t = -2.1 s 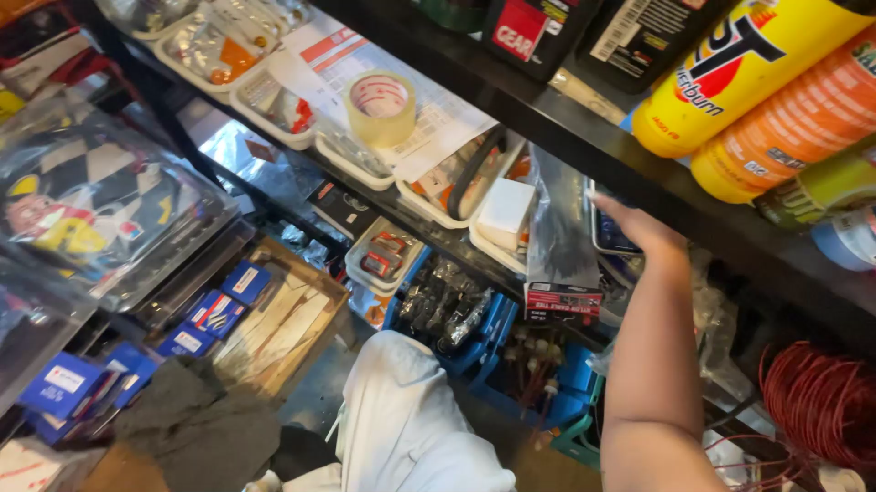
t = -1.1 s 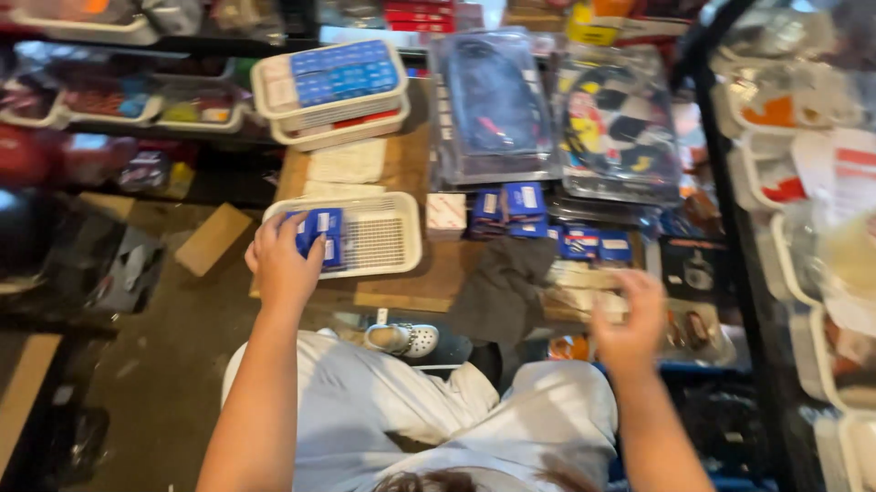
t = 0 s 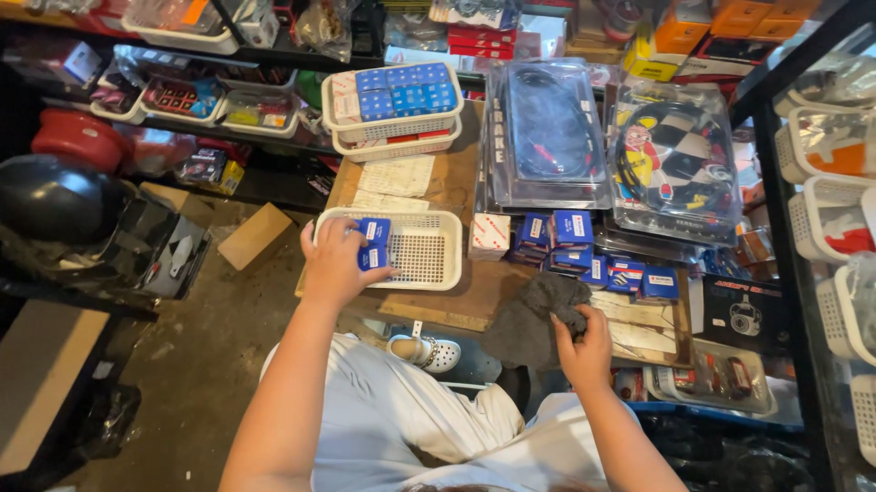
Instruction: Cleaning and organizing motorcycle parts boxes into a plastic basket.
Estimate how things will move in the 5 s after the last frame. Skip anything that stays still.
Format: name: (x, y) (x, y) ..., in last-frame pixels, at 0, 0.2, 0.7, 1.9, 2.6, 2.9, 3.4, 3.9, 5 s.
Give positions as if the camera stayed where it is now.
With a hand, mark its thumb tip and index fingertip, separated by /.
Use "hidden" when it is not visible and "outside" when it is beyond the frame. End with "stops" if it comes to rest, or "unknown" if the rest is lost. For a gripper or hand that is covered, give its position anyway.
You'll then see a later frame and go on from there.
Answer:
dark gray cloth: (534, 323) (535, 318) (589, 332) (521, 312) (535, 323) (548, 341) (554, 355) (575, 348) (619, 355)
small blue parts box: (372, 257) (388, 255) (515, 290) hidden (514, 300) (532, 301) (553, 312) (562, 316) (612, 318)
left hand: (393, 273)/(364, 248) (406, 258)/(370, 242) (531, 318)/(501, 277) (501, 321)/(500, 286) (507, 324)/(503, 288) (535, 330)/(524, 285) (552, 344)/(545, 294) (545, 358)/(553, 288) (588, 342)/(617, 295)
right hand: (555, 320)/(574, 308) (557, 318)/(579, 307) (635, 334)/(652, 329) (506, 327)/(520, 283) (533, 297)/(553, 273) (592, 308)/(560, 307) (581, 310)/(575, 296) (552, 340)/(563, 325) (666, 299)/(632, 318)

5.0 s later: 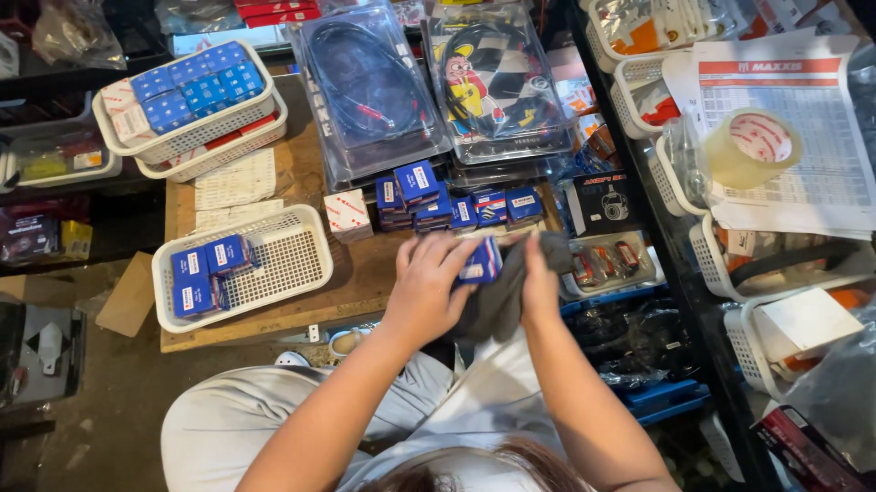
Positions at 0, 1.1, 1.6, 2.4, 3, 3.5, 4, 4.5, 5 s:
dark gray cloth: (509, 290) (517, 283) (525, 279) (470, 279) (416, 291) (417, 275) (419, 275) (434, 281) (429, 285)
small blue parts box: (479, 262) (470, 201) stops
small blue parts box: (227, 254) (227, 254) (233, 263) (411, 280) hidden hidden (401, 267) (412, 265) (409, 267)
left hand: (472, 291)/(478, 238) (437, 245)/(453, 220) (251, 292)/(213, 254) (412, 304)/(404, 260) (403, 290)/(403, 262) (403, 292)/(401, 259) (409, 286)/(400, 260) (422, 287)/(402, 261) (417, 287)/(401, 261)
right hand: (527, 224)/(514, 248) (539, 229)/(532, 252) (545, 234)/(540, 252) (464, 284)/(483, 249) (405, 286)/(416, 257) (404, 276)/(420, 243) (410, 260)/(427, 233) (445, 287)/(445, 259) (427, 272)/(433, 255)

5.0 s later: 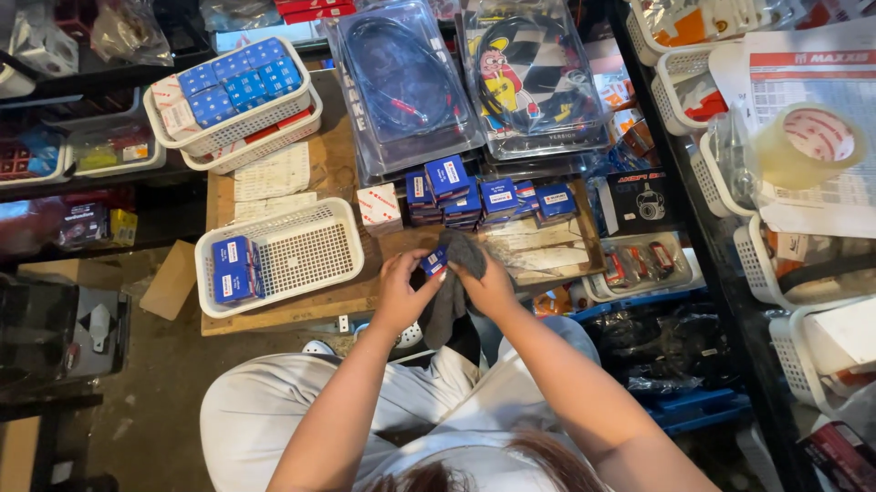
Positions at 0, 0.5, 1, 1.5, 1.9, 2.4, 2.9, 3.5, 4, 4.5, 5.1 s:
dark gray cloth: (453, 280) (470, 269) (455, 281) (454, 284) (458, 282) (460, 281) (460, 283) (496, 268) (490, 271) (469, 283) (480, 281)
small blue parts box: (434, 262) (487, 221) (490, 175) stops
small blue parts box: (230, 253) (230, 253) (230, 253) (234, 266) (360, 261) (404, 271) (441, 279) (460, 274) (447, 276) (415, 243) (368, 197)
left hand: (441, 282)/(426, 256) (500, 242)/(483, 192) (443, 208)/(430, 174) (264, 277)/(209, 278) (364, 285)/(331, 252) (443, 301)/(441, 264) (446, 300)/(438, 271) (452, 302)/(452, 255) (456, 292)/(432, 260) (453, 261)/(454, 255) (388, 203)/(348, 196)
right hand: (451, 267)/(458, 250) (454, 283)/(464, 268) (461, 281)/(467, 266) (447, 268)/(456, 264) (477, 259)/(472, 261) (464, 290)/(466, 265) (458, 271)/(465, 232) (527, 234)/(518, 235) (510, 259)/(511, 249) (469, 271)/(474, 247) (499, 252)/(491, 245)

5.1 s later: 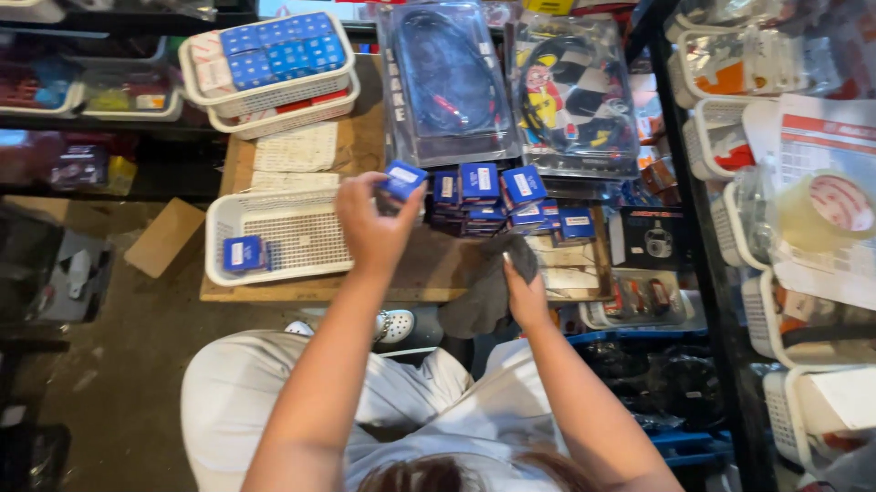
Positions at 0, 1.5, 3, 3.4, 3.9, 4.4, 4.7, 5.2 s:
dark gray cloth: (487, 287) (485, 286) (481, 290) (462, 289) (481, 292) (476, 286) (472, 288) (454, 298)
small blue parts box: (242, 254) (459, 261) (456, 269) (444, 262) (460, 263) (443, 249) (448, 263) (439, 273)
left hand: (423, 192)/(385, 177) (462, 287)/(452, 236) (462, 289)/(458, 254) (450, 267)/(456, 250) (464, 282)/(456, 246) (459, 283)/(437, 226) (453, 286)/(443, 240) (444, 280)/(435, 267)
right hand: (512, 263)/(505, 253) (517, 267)/(511, 254) (492, 261)/(496, 244) (446, 294)/(464, 247) (504, 259)/(494, 249) (490, 258)/(491, 246) (463, 272)/(470, 244) (464, 272)/(444, 247)

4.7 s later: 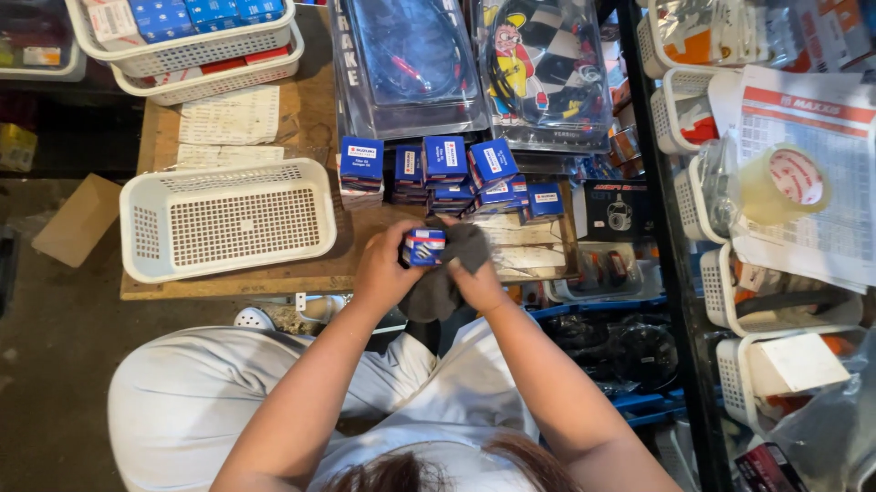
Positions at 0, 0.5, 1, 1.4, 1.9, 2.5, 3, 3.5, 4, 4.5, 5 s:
dark gray cloth: (449, 271) (433, 283) (439, 279) (437, 275) (432, 285) (433, 279) (432, 281) (438, 283) (428, 249) (428, 242) (429, 267)
small blue parts box: (426, 247) (417, 259) (425, 242) (415, 244) (418, 240) (417, 238) (416, 238) (422, 237) (580, 208) (556, 172) (539, 177)
left hand: (429, 269)/(417, 222) (419, 264)/(410, 251) (438, 270)/(417, 219) (431, 265)/(403, 229) (423, 259)/(416, 223) (428, 258)/(411, 220) (425, 255)/(402, 229) (439, 255)/(412, 217) (575, 229)/(585, 206) (563, 177)/(555, 178) (517, 269)/(519, 260)
right hand: (440, 255)/(444, 225) (442, 256)/(419, 230) (469, 233)/(450, 212) (461, 253)/(451, 219) (436, 255)/(441, 237) (444, 239)/(448, 227) (449, 236)/(454, 224) (450, 244)/(452, 225) (454, 256)/(452, 255) (460, 253)/(459, 247) (436, 260)/(437, 248)

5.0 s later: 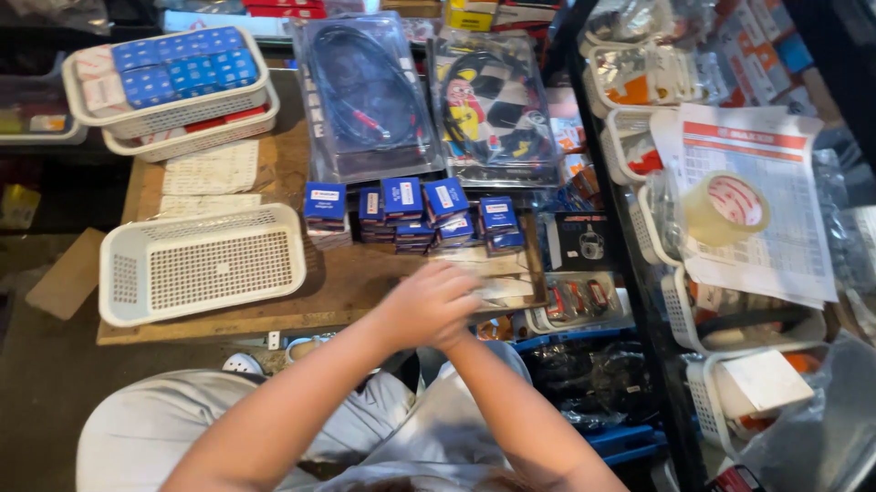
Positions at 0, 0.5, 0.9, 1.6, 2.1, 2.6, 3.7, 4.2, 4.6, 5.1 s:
dark gray cloth: (404, 307) (404, 332) (401, 332) (401, 336) (400, 343) (400, 338) (416, 313) (474, 318) (506, 317) (485, 285)
white perforated plastic basket: (203, 264) (206, 275) outside outside outside outside (299, 298) (326, 308) (414, 308) (454, 303)
left hand: (478, 305)/(480, 296) (246, 317)/(241, 305) outside outside outside (0, 323)/outside (300, 345)/(301, 333) (269, 323)/(243, 299) (359, 340)/(355, 326) (398, 317)/(395, 289)
right hand: (411, 299)/(412, 288) (405, 300)/(407, 284) (410, 299)/(410, 286) (407, 303)/(409, 288) (408, 306)/(407, 291) (408, 305)/(408, 288) (427, 282)/(425, 274) (525, 279)/(521, 268) (505, 295)/(511, 287) (485, 286)/(491, 279)

